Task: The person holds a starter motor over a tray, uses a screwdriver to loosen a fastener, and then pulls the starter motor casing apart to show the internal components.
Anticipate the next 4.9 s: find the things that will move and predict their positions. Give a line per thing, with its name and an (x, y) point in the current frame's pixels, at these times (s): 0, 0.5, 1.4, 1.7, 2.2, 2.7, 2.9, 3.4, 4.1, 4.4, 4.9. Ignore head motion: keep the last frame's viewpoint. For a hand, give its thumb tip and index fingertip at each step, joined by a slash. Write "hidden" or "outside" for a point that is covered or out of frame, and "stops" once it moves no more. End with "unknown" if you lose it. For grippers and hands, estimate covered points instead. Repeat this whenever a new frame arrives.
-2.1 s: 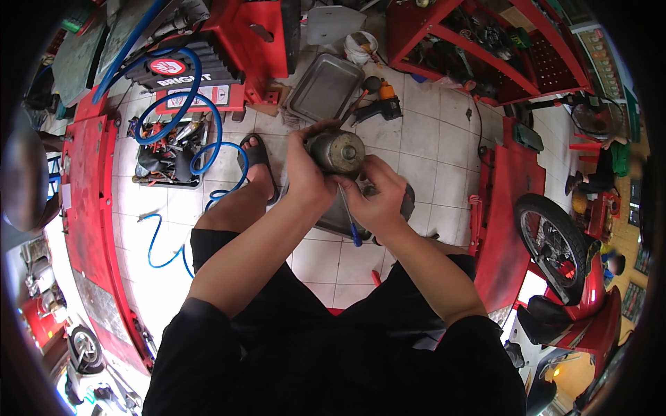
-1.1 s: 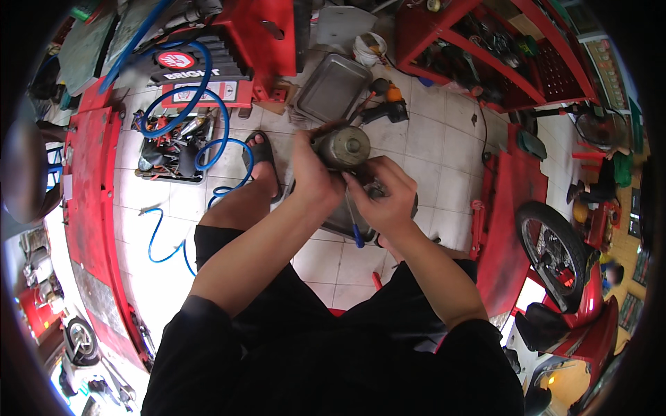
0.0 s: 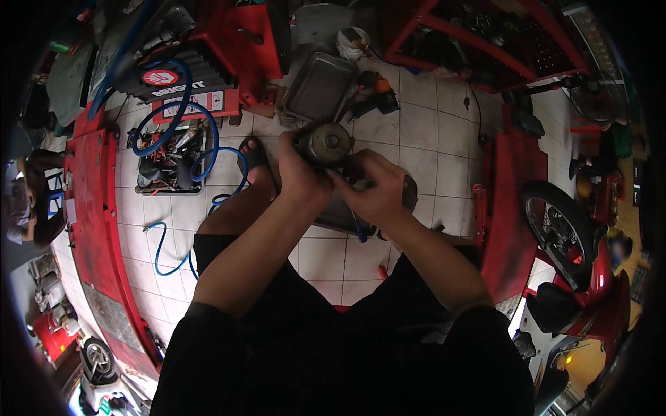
cylindrical metal starter motor: (327, 145) (321, 144) (323, 146) (325, 147) (346, 144) (347, 141) (346, 136) (352, 142) (351, 136) stops
left hand: (297, 131)/(324, 120) (295, 131)/(323, 120) (295, 133)/(323, 122) (298, 134)/(325, 122) (306, 124)/(334, 121) (308, 123)/(337, 117) (309, 123)/(340, 116) (314, 120)/(340, 119) stops
right hand: (336, 173)/(348, 163) (334, 172)/(344, 162) (333, 173)/(345, 163) (335, 175)/(346, 165) (347, 169)/(358, 157) (349, 165)/(361, 159) (350, 164)/(362, 159) (352, 168)/(361, 158) (355, 169)/(363, 154) (350, 167)/(360, 161) (351, 166)/(361, 158)

